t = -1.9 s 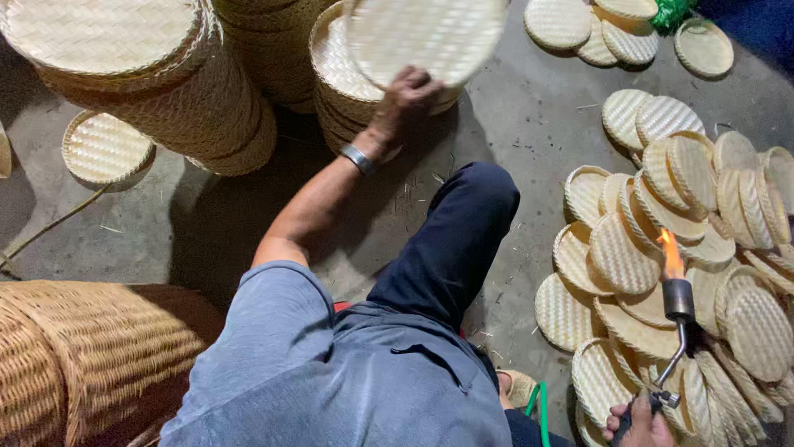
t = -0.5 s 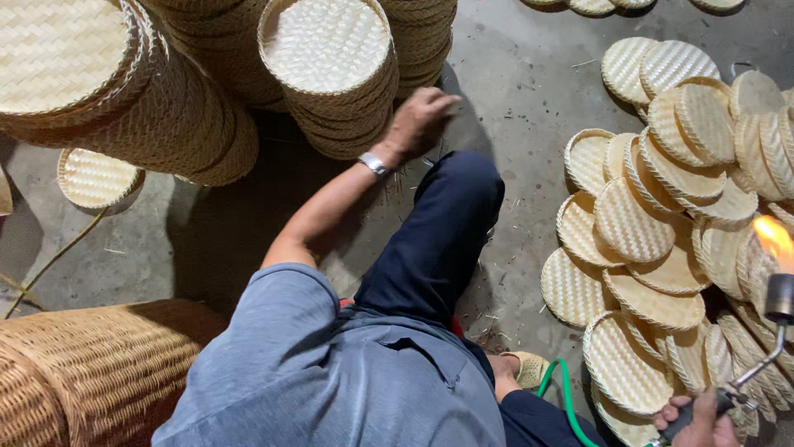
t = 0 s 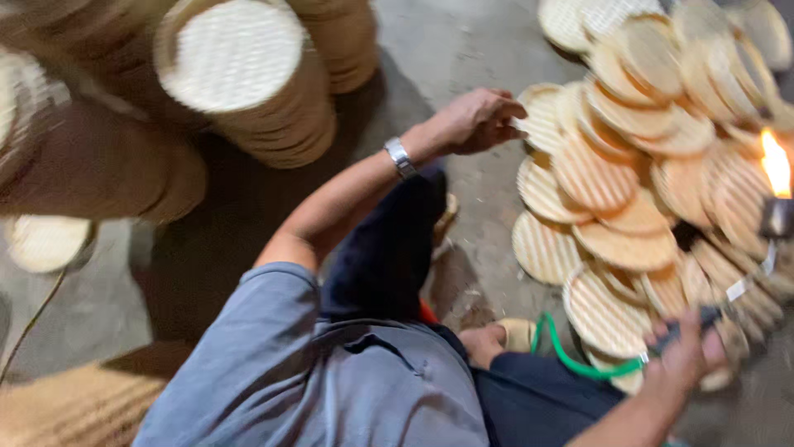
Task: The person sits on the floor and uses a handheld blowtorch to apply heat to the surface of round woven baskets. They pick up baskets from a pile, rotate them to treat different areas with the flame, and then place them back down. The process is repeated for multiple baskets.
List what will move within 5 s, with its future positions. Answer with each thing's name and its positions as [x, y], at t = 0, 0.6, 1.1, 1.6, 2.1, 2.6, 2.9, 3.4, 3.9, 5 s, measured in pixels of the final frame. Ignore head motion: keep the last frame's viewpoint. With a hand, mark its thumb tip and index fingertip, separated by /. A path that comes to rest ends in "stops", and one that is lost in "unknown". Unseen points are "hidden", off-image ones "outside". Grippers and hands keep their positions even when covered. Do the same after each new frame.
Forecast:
handheld blowtorch with green hose: [738, 289] [780, 327] [772, 318] [766, 314] [699, 309] [611, 289] [639, 288] [661, 294] [655, 292] [712, 250]
round shallow woven basket: [625, 245] [625, 245] [629, 237] [551, 244] [578, 166] [607, 79] [608, 88] [611, 104] [610, 111] [606, 153]
left hand: [519, 134]/[523, 118] [556, 233]/[550, 227] [596, 226]/[586, 234] [514, 257]/[511, 257] [518, 190]/[517, 175] [532, 128]/[527, 108] [533, 134]/[527, 115] [530, 141]/[531, 119] [529, 145]/[531, 123] [533, 159]/[536, 138]
right hand: [691, 310]/[688, 322] [726, 326]/[718, 333] [720, 325]/[716, 325] [710, 323]/[700, 330] [650, 332]/[634, 340] [589, 333]/[585, 337] [612, 330]/[608, 332] [628, 331]/[622, 338] [629, 330]/[619, 340] [675, 294]/[662, 306]

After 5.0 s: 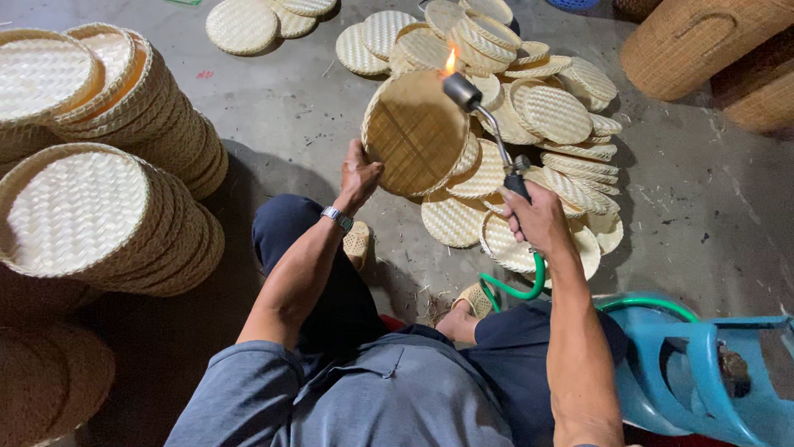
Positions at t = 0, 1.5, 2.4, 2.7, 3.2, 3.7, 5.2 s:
handheld blowtorch with green hose: [502, 151] [524, 176] [540, 195] [482, 214] [466, 224] [474, 219] [493, 182]
round shallow woven basket: [416, 132] [439, 152] [445, 217] [433, 154] [383, 99] [388, 103] [415, 150]
left hand: [376, 163]/[368, 148] [401, 203]/[400, 187] [401, 175]/[401, 172] [384, 160]/[382, 159] [352, 148]/[346, 144] [354, 151]/[348, 144] [371, 163]/[368, 156]
right hand: [505, 191]/[505, 205] [491, 219]/[498, 226] [525, 232]/[527, 247] [486, 251]/[491, 255] [474, 258]/[482, 259] [483, 249]/[491, 254] [494, 222]/[497, 232]

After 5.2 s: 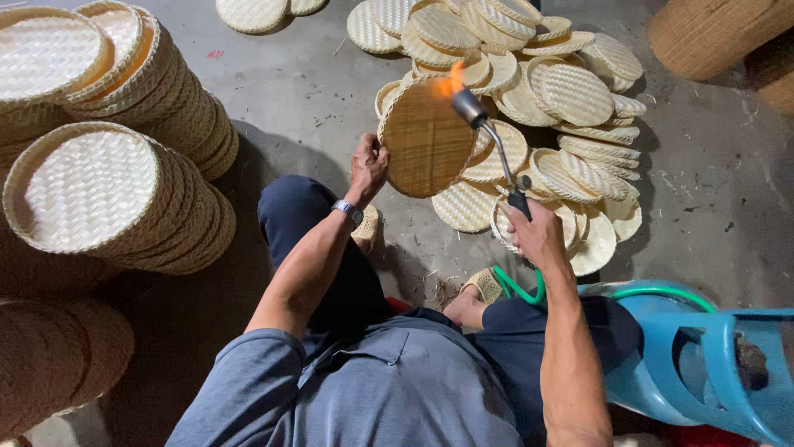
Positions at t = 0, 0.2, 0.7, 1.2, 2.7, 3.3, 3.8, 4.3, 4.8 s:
handheld blowtorch with green hose: [506, 168] [507, 181] [507, 193] [541, 205] [535, 204] [499, 202] [518, 190] [526, 198] [519, 196]
round shallow woven basket: [427, 134] [427, 140] [434, 144] [415, 161] [424, 121] [412, 107] [410, 106] [407, 90] [406, 93]
left hand: [382, 146]/[378, 140] [385, 143]/[381, 137] [390, 150]/[390, 123] [402, 180]/[413, 157] [359, 116]/[368, 116] [347, 115]/[359, 109] [347, 120]/[357, 115] [340, 111]/[349, 104] [344, 109]/[353, 97]
right hand: [506, 209]/[508, 219] [507, 222]/[513, 236] [505, 226]/[510, 238] [534, 242]/[534, 257] [533, 243]/[532, 256] [508, 246]/[506, 256] [519, 233]/[518, 243] [534, 240]/[532, 254] [523, 236]/[524, 250]

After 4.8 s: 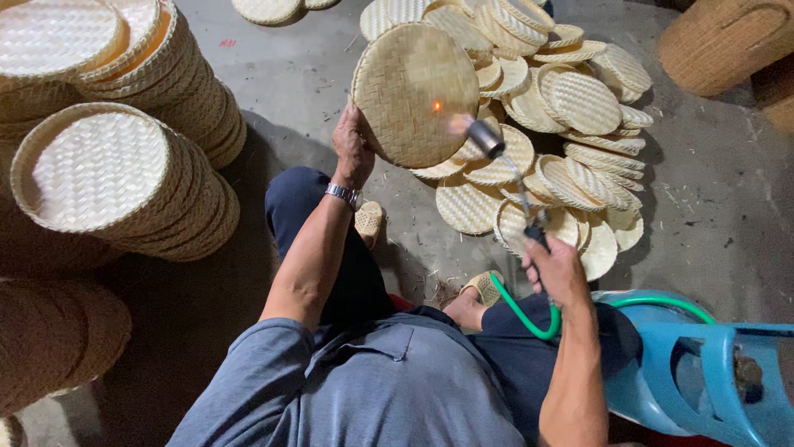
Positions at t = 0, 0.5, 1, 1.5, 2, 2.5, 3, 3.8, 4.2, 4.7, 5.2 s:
handheld blowtorch with green hose: [524, 201] [537, 175] [503, 173] [481, 194] [490, 203] [496, 211] [502, 204] [490, 223] [487, 188] [516, 195] [551, 203]
round shallow woven basket: [414, 94] [424, 110] [419, 117] [390, 104] [378, 107] [398, 105] [405, 137] [394, 137] [390, 158] [388, 138] [208, 67]
left hand: [352, 108]/[361, 96] [365, 109]/[376, 100] [382, 119]/[394, 111] [357, 112]/[366, 104] [340, 106]/[349, 99] [349, 106]/[359, 96] [385, 116]/[397, 113] [345, 110]/[390, 113] [351, 114]/[394, 125] [384, 117]/[389, 108] [212, 131]/[213, 121]
right hand: [527, 241]/[527, 255] [538, 215]/[537, 229] [503, 217]/[503, 234] [490, 235]/[491, 244] [498, 246]/[499, 255] [511, 249]/[513, 263] [510, 241]/[510, 255] [501, 259]/[505, 273] [496, 218]/[503, 237] [530, 226]/[532, 240] [547, 231]/[544, 243]

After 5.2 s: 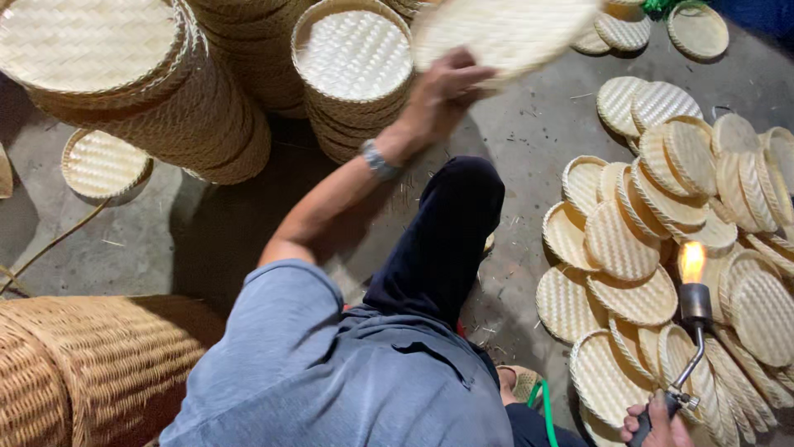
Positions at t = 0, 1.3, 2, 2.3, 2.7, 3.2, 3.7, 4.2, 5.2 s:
handheld blowtorch with green hose: [686, 370] [790, 392] outside outside [789, 380] [787, 371] [703, 343] [689, 297] [726, 340]
round shallow woven basket: [506, 32] [337, 56] stops
round shallow woven basket: [620, 240] [620, 240] [620, 240] [620, 240] [627, 225] [647, 222] [656, 219] [643, 215] [674, 190]
left hand: [487, 88]/[493, 80] [502, 142]/[519, 102] [578, 244]/[562, 228] [569, 235]/[583, 203] [588, 233]/[615, 229] [606, 223]/[612, 218] [603, 182]/[596, 180] [584, 186]/[582, 181] [593, 177]/[593, 170]
right hand: [659, 389]/[643, 395] [717, 405]/[713, 416] [757, 408]/[753, 408] [758, 393]/[756, 390] [739, 384]/[731, 382] [733, 377]/[719, 382] [676, 370]/[660, 378] [665, 336]/[648, 345] [688, 366]/[671, 374]

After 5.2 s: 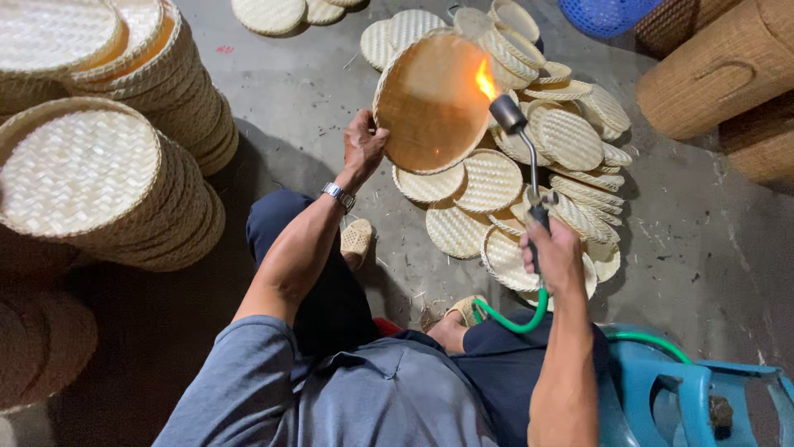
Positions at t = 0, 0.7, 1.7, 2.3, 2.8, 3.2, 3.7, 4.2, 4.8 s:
handheld blowtorch with green hose: [535, 184] [529, 176] [549, 190] [554, 205] [585, 210] [560, 210] [499, 220] [500, 222] [508, 215]
round shallow woven basket: [433, 102] [431, 103] [426, 94] [486, 153] [481, 218] [470, 188] [444, 117] [434, 100] [432, 99]
left hand: [382, 127]/[379, 121] [383, 129]/[377, 122] [390, 149]/[388, 136] [440, 206]/[448, 186] [441, 168]/[442, 154] [425, 162]/[425, 170] [400, 139]/[396, 123] [387, 133]/[382, 117] [385, 132]/[381, 116]
right hand: [528, 219]/[525, 233] [521, 215]/[518, 233] [513, 226]/[517, 232] [507, 217]/[514, 225] [543, 250]/[555, 249] [546, 250]/[537, 265] [502, 264]/[500, 270] [503, 262]/[503, 270] [512, 253]/[513, 268]

